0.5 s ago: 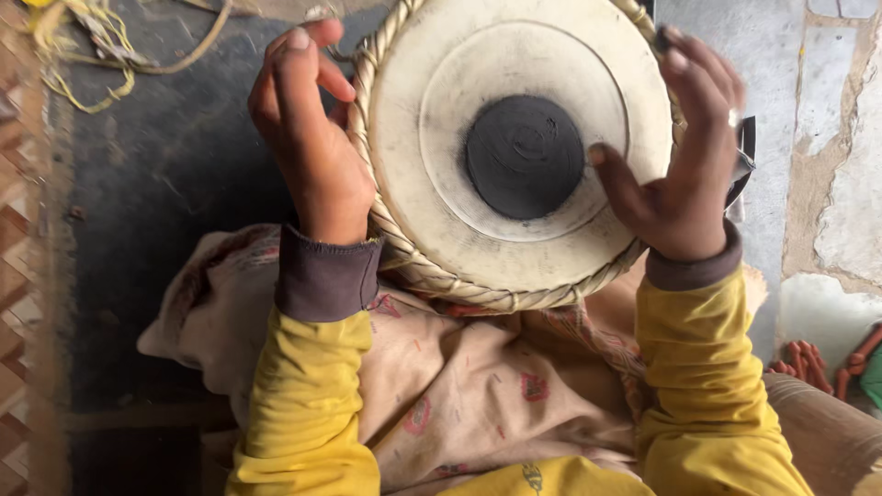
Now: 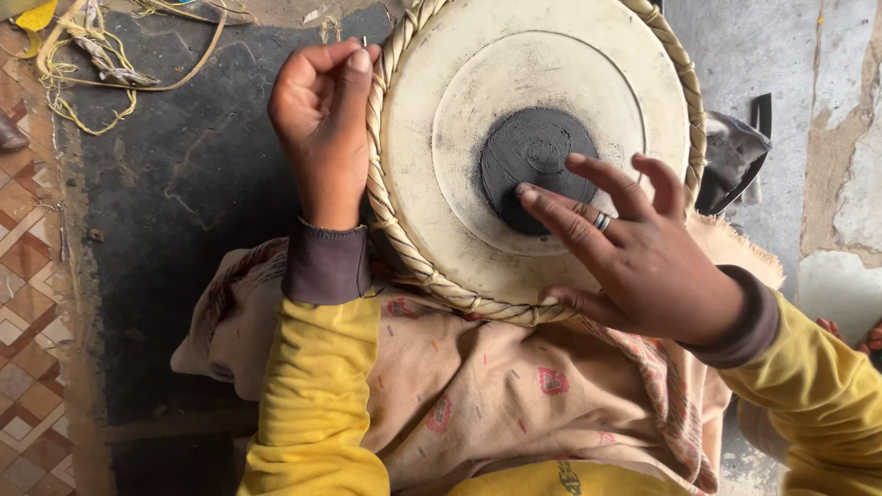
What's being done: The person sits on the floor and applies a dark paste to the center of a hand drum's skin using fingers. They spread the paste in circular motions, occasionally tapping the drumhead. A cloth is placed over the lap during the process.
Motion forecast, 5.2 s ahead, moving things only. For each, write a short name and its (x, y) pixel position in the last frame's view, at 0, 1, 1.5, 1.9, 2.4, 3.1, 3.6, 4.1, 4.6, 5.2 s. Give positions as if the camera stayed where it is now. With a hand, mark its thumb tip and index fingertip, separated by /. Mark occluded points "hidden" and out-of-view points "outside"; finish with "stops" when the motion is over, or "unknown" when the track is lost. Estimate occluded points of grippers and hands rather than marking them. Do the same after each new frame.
tabla drum with black center: (535, 149) (539, 147) (541, 143) (540, 152) (529, 154) (493, 140) (509, 133) (542, 164) stops
flat dark metal scraper blade: (762, 121) (762, 121) (762, 121) (762, 121) (762, 121) (762, 121) outside (610, 428) (714, 357) (688, 314)
left hand: (360, 54)/(357, 45) (394, 67)/(366, 60) (393, 67)/(367, 61) (394, 71)/(365, 66) (375, 68)/(344, 55) (343, 60)/(315, 46) (336, 49)/(309, 44) (679, 354)/(695, 322) (620, 320)/(624, 310) (587, 303)/(596, 294)
right hand: (548, 286)/(537, 185) (545, 332)/(542, 196) (508, 311)/(504, 171) (522, 276)/(540, 146) (682, 329)/(763, 301) (745, 171)/(759, 175) (856, 213)/(851, 213) (627, 361)/(621, 343) outside/(748, 490) (679, 489)/(658, 457)

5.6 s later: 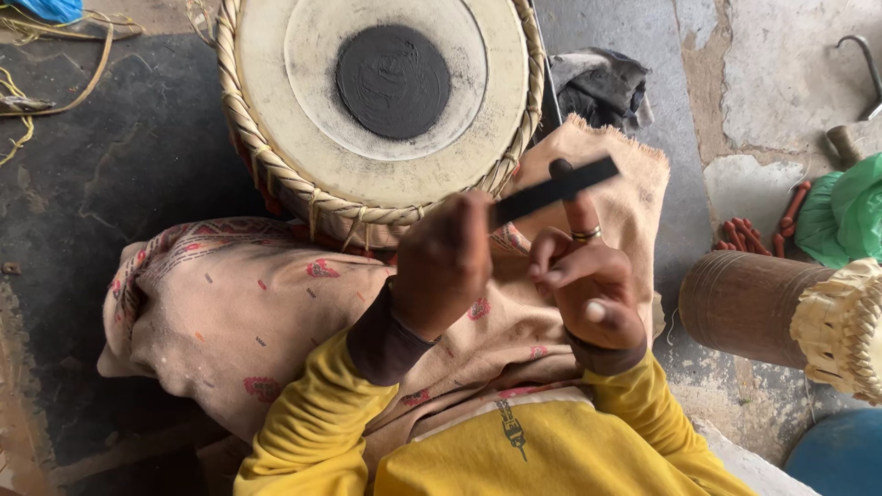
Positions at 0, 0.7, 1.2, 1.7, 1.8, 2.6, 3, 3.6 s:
flat dark metal scraper blade: (547, 193) (561, 213) (550, 218) (561, 248) (556, 220) (547, 245) (543, 241) (523, 206)
left hand: (480, 218)/(483, 200) (484, 228)/(492, 211) (469, 218)/(479, 207) (470, 238)/(482, 223) (474, 228)/(482, 217) (470, 233)/(471, 220) (462, 232)/(463, 216) (494, 251)/(457, 177)
right hand: (591, 310)/(558, 284) (687, 317)/(618, 313) (686, 252)/(670, 296) (633, 218)/(581, 175) (645, 220)/(567, 175) (587, 212)/(563, 178) (585, 202)/(558, 184) (516, 243)/(501, 188)

